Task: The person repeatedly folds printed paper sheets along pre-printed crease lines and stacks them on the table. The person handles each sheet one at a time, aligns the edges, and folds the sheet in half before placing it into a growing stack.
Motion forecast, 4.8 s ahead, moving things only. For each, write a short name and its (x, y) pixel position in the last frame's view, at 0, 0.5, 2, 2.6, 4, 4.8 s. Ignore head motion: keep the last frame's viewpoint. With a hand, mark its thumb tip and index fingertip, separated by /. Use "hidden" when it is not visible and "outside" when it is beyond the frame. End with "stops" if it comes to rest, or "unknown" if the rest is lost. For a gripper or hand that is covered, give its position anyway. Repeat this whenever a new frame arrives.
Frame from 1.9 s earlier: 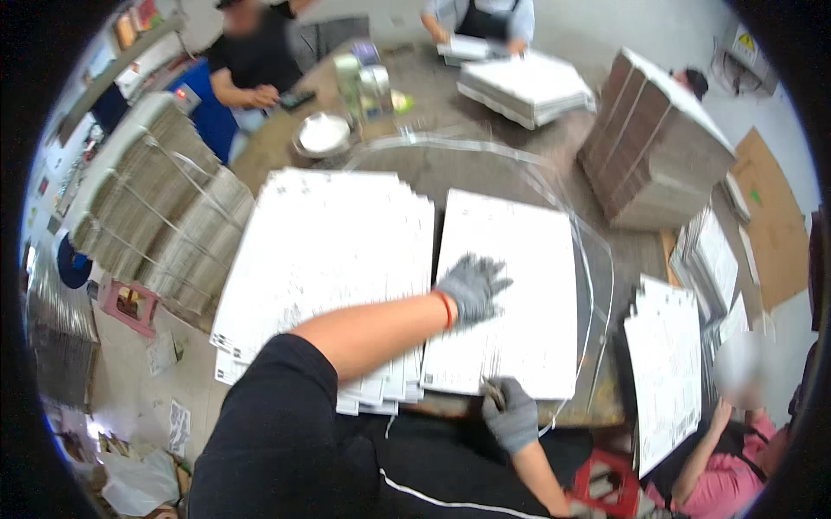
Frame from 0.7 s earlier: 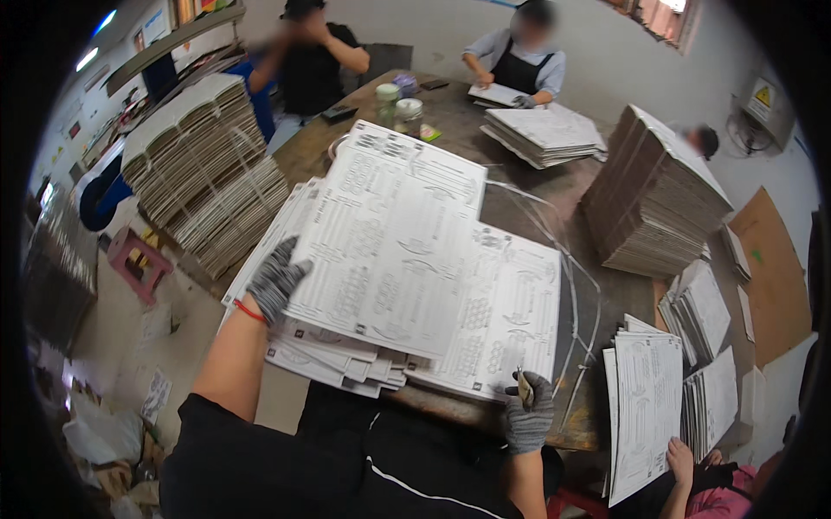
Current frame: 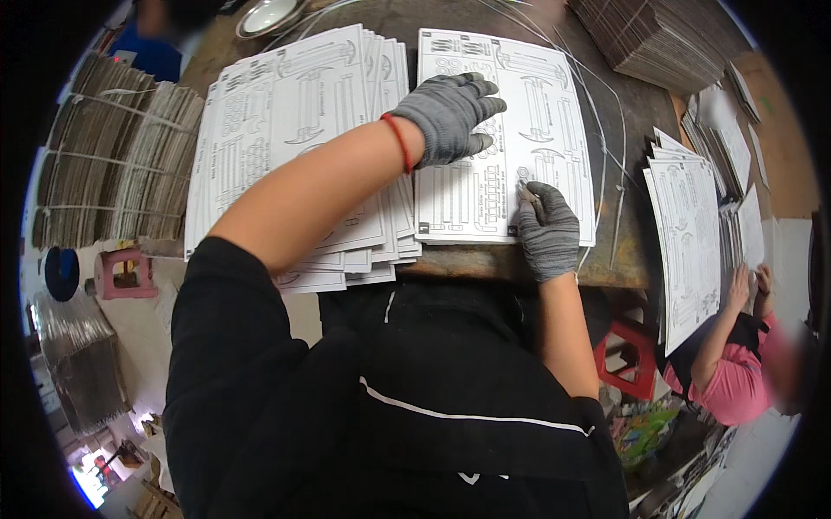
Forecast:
small metal hand tool: (530, 197) (513, 190) (493, 217) (561, 239) (517, 201) (512, 192)
right hand: (521, 204)/(524, 188) (501, 191)/(505, 181) (487, 217)/(493, 213) (551, 248)/(558, 230) (511, 202)/(514, 188) (503, 191)/(506, 183)

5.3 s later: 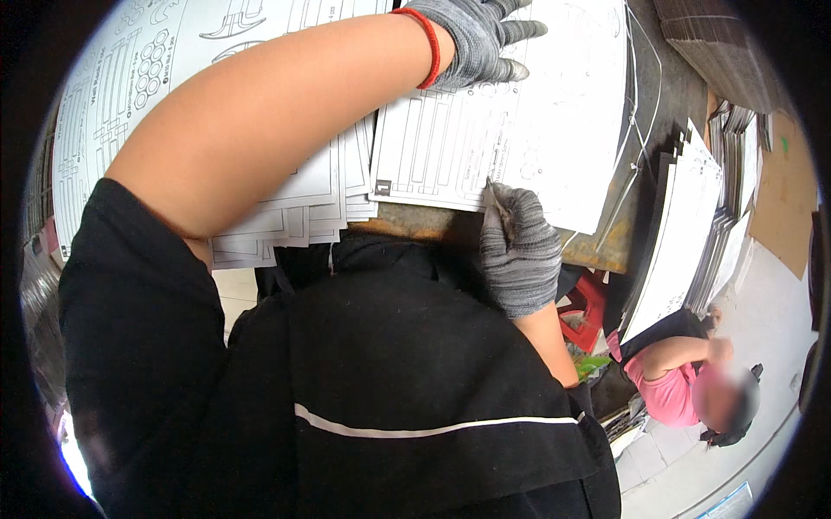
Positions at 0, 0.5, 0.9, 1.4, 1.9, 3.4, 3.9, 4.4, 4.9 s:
small metal hand tool: (500, 208) (502, 142) (482, 218) (456, 279) (464, 239) (489, 268) (514, 158) (502, 198) (558, 206)
right hand: (488, 202)/(492, 192) (486, 138)/(494, 130) (472, 214)/(480, 199) (450, 282)/(451, 264) (465, 245)/(458, 240) (484, 291)/(482, 275) (496, 159)/(504, 143) (492, 197)/(497, 185) (551, 210)/(566, 193)

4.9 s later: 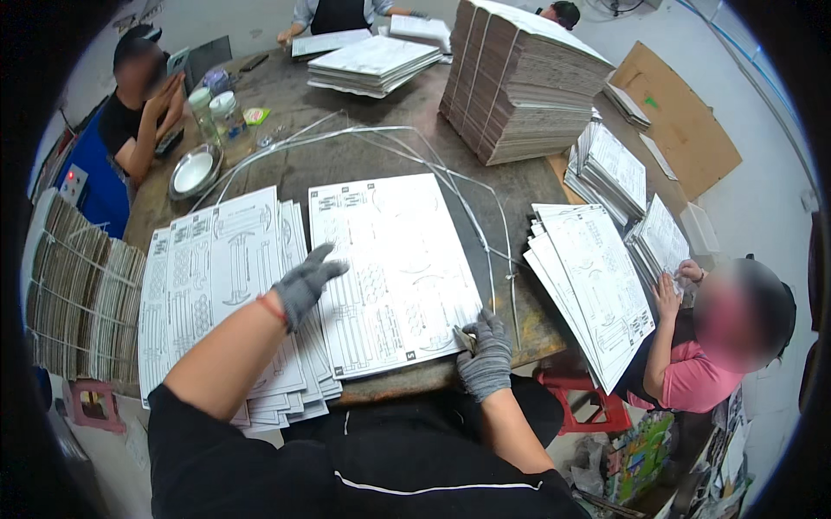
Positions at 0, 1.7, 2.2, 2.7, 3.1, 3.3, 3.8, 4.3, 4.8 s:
small metal hand tool: (465, 340) (419, 330) (402, 315) (416, 353) (394, 321) (390, 326) (413, 358) (477, 341) (472, 348)
white printed sheet: hidden (371, 292) (371, 292) (371, 292) (371, 292) (371, 292) (371, 292) (389, 278) (315, 255)
left hand: (344, 271)/(330, 252) (386, 277)/(378, 237) stops
right hand: (463, 345)/(464, 328) (411, 334)/(414, 322) (394, 320)/(397, 311) (409, 353)/(408, 346) (386, 325)/(389, 315) (384, 333)/(389, 325) (415, 364)/(415, 352) (476, 358)/(475, 332) (471, 362)/(467, 337)

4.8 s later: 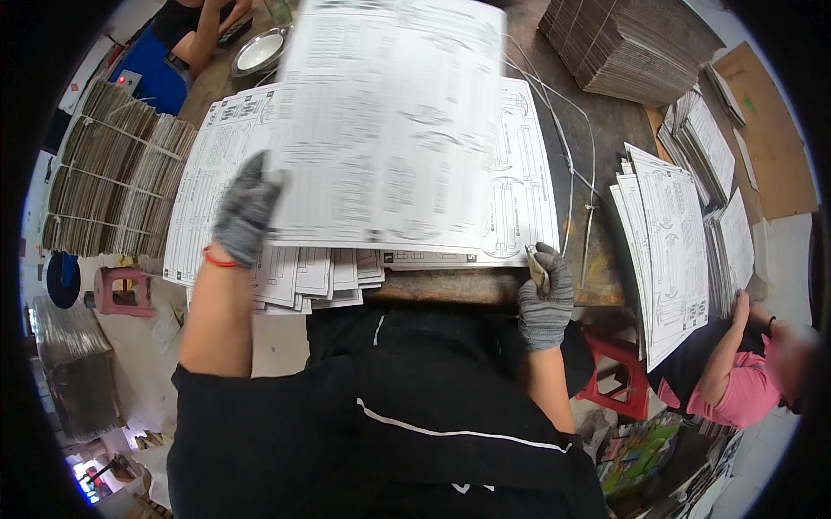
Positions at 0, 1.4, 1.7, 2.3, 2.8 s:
small metal hand tool: (536, 270) (477, 216) (468, 216) (477, 248) (461, 215)
white printed sheet: (387, 127) (266, 182) stops
left hand: (284, 176)/(283, 158) (454, 191)/(466, 149) (457, 188)/(467, 147) unknown
right hand: (531, 286)/(536, 256) (467, 217)/(471, 209) (459, 217)/(466, 213) (466, 248)/(470, 240) (451, 217)/(457, 212)

